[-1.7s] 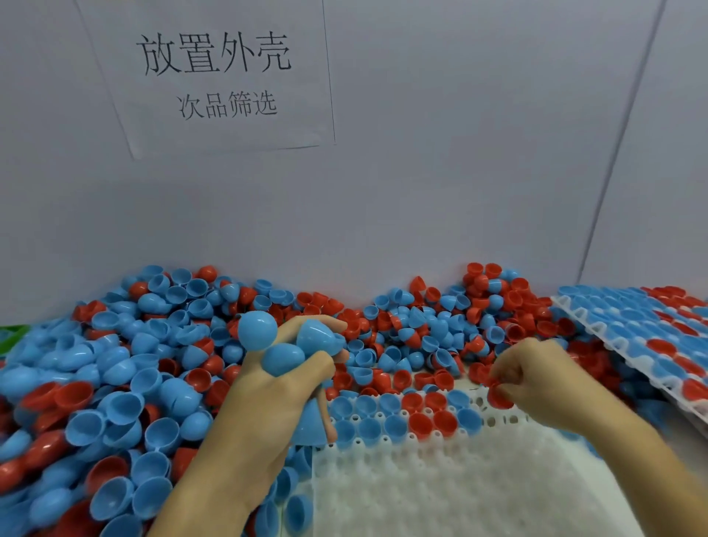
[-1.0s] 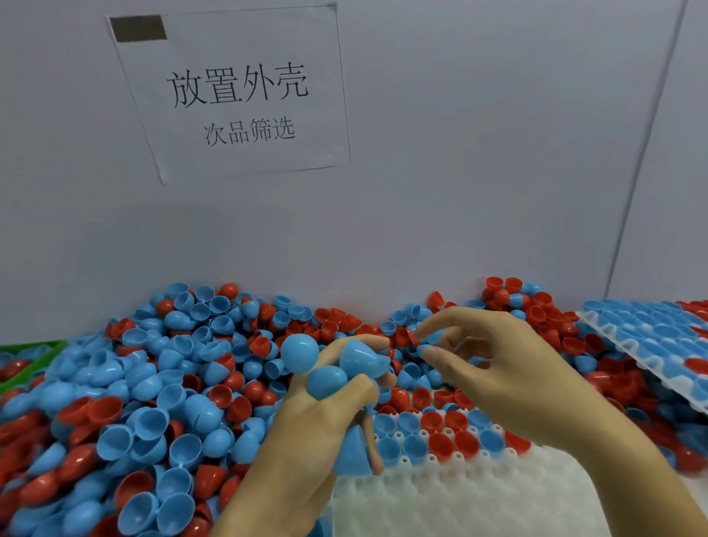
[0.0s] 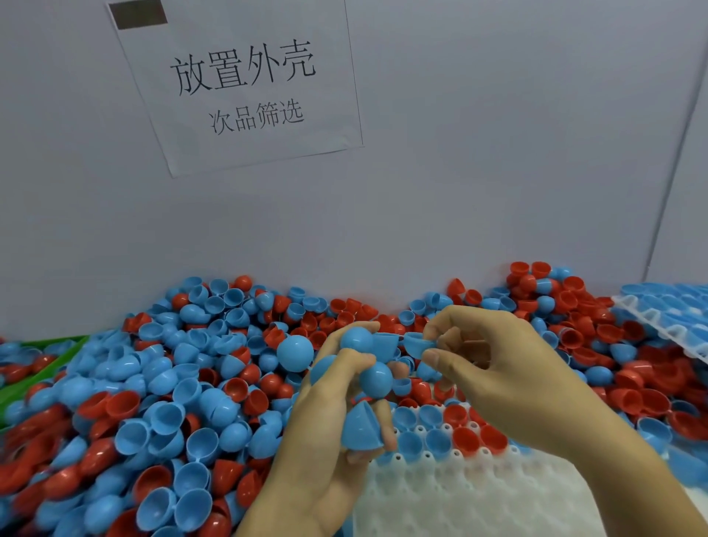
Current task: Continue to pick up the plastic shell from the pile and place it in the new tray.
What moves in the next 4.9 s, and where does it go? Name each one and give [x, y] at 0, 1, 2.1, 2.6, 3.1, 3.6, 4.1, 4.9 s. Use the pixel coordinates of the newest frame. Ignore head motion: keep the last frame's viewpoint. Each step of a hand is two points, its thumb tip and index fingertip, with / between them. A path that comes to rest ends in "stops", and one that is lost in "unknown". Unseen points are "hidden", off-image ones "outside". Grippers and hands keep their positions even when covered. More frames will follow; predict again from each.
handful of blue plastic shells: [354, 379] [354, 382] [349, 380] [370, 387] [350, 391] [342, 387] [359, 392] [371, 397]
pair of blue plastic shells: [414, 345] [431, 341] [569, 421] stops
pair of blue plastic shells: hidden hidden hidden [388, 358] [406, 335] [390, 367] [412, 378] [618, 400]
left hand: [374, 352]/[390, 323] [375, 362]/[389, 351] [372, 366]/[385, 359] [405, 369]/[416, 362] [399, 351]/[414, 347] [374, 342]/[383, 346] [410, 357]/[413, 348] [424, 356]/[416, 409]
right hand: [422, 349]/[421, 351] [433, 341]/[429, 331] [546, 371]/[530, 338] [405, 338]/[383, 345] [417, 347]/[415, 351] [404, 392]/[389, 390] [406, 381]/[394, 368] [622, 404]/[620, 410]

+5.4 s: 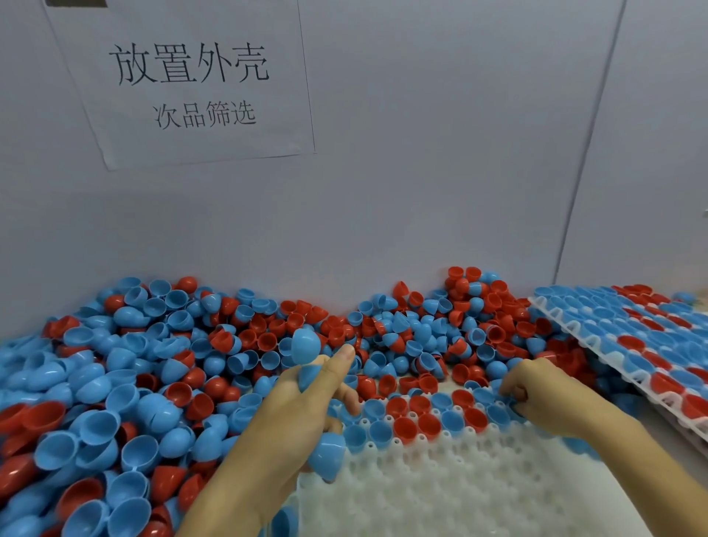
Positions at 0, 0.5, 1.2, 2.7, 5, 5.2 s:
handful of blue plastic shells: [315, 393] [312, 395] [320, 386] [219, 398] hidden hidden
pair of blue plastic shells: hidden hidden [336, 375] [306, 457] [306, 488] [306, 488]
left hand: [353, 338]/[359, 391] [349, 343]/[357, 390] [344, 377]/[321, 388] [199, 341]/[229, 360] unknown
right hand: [519, 404]/[500, 403] [525, 392]/[494, 382] [317, 372]/[315, 357] [304, 450]/[300, 444] unknown

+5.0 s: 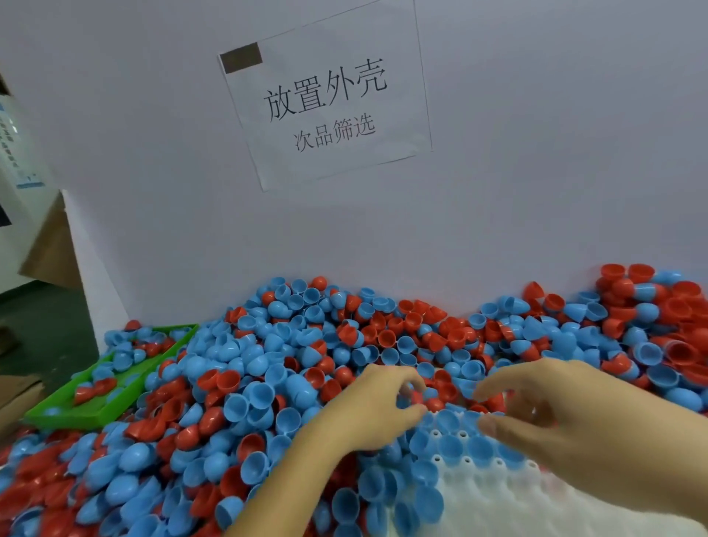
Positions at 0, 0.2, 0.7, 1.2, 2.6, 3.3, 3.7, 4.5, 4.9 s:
handful of red and blue plastic shells: hidden hidden hidden hidden [376, 301] [366, 332] [387, 368] [408, 376] [352, 363]
pair of blue plastic shells: hidden hidden hidden hidden hidden hidden [398, 328] [464, 340] [486, 463]

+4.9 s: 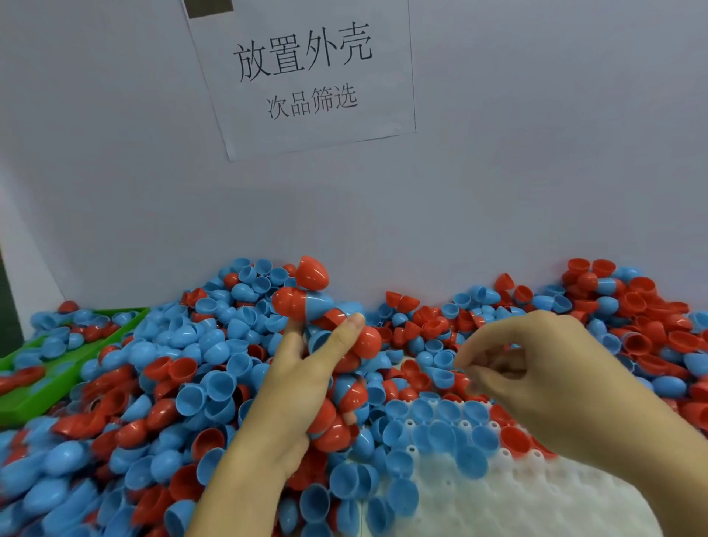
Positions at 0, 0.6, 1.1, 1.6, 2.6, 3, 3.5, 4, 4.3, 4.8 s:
handful of red and blue plastic shells: [332, 349] [314, 342] [305, 337] [305, 337] [397, 350] [394, 355] [391, 358] [392, 360] [386, 356] [355, 344]
pair of blue plastic shells: [470, 454] [460, 457] [465, 452] [431, 486] stops
pair of red plastic shells: hidden hidden hidden hidden [412, 299] [416, 324] [414, 333] [423, 344] [421, 337] [437, 312]
left hand: [360, 318]/[350, 295] [340, 307]/[329, 276] [326, 297]/[318, 269] [328, 296]/[323, 270] [444, 362]/[418, 317] [440, 375]/[413, 320] [429, 371]/[405, 323] [426, 375]/[403, 314] [421, 370]/[395, 310] [390, 348]/[358, 312]
right hand: [464, 367]/[451, 374] [466, 448]/[455, 431] [455, 441]/[451, 433] [434, 478]/[434, 472] [405, 320]/[412, 294] [418, 312]/[411, 313] [420, 333]/[420, 342] [425, 331]/[417, 336] [424, 320]/[419, 321] [450, 298]/[445, 310]

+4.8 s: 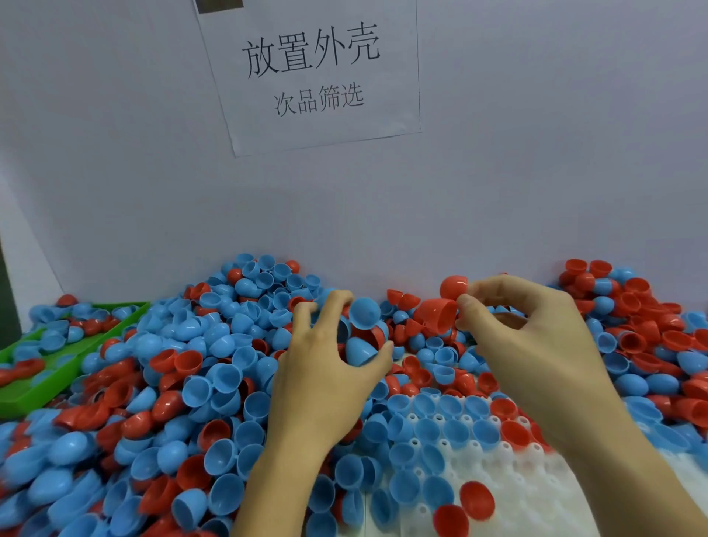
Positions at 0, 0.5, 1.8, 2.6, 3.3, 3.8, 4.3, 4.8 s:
handful of red and blue plastic shells: [362, 338] [361, 323] [348, 320] [347, 316] [347, 313] [359, 321] [369, 353] [382, 358]
pair of red plastic shells: [444, 307] [420, 323] [476, 465] [467, 481] stops
pair of red plastic shells: [465, 510] [465, 510] [465, 510] [465, 510] [535, 458] [500, 482] stops
left hand: [396, 341]/[365, 306] [397, 311]/[366, 298] [381, 302]/[353, 297] [381, 296]/[352, 292] [378, 294]/[351, 290] [389, 297]/[368, 291] [395, 298]/[388, 284] [396, 297]/[401, 294]
right hand: [457, 293]/[453, 305] [435, 307]/[427, 321] [485, 450]/[488, 454] [446, 494]/[498, 520] [528, 457]/[541, 473] [502, 468]/[497, 470] [394, 352]/[392, 309] [419, 314]/[415, 304]

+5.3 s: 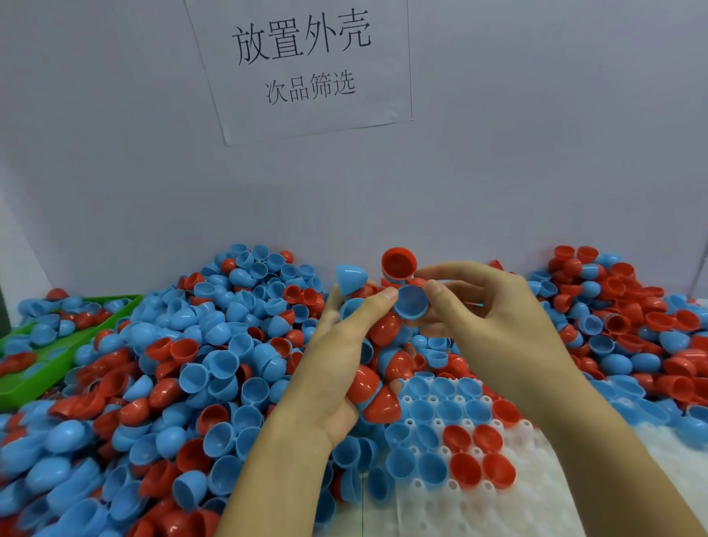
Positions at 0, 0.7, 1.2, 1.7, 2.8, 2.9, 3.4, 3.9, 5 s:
handful of red and blue plastic shells: [377, 341] [372, 336] [361, 329] [347, 330] [337, 319] [336, 316] [357, 314] [369, 319] [406, 343]
pair of red plastic shells: [404, 270] [385, 290] [420, 288] [412, 326] [374, 341] [395, 331] [546, 424] [527, 455] [533, 462]
pair of blue plastic shells: hidden hidden [376, 297] [354, 291] [344, 288] [345, 284] [367, 279] [381, 284] [454, 291]
left hand: [399, 292]/[390, 282] [396, 313]/[365, 270] [392, 302]/[347, 260] [363, 300]/[343, 272] [355, 295]/[319, 264] [357, 292]/[321, 264] [377, 281]/[351, 258] [391, 289]/[373, 267] [438, 290]/[424, 285]
right hand: [424, 281]/[409, 275] [405, 290]/[402, 285] [441, 267]/[418, 279] [427, 314]/[402, 301] [370, 341]/[351, 329] [397, 333]/[380, 331] [543, 420]/[535, 421] [525, 443]/[507, 431] [475, 295]/[476, 296]

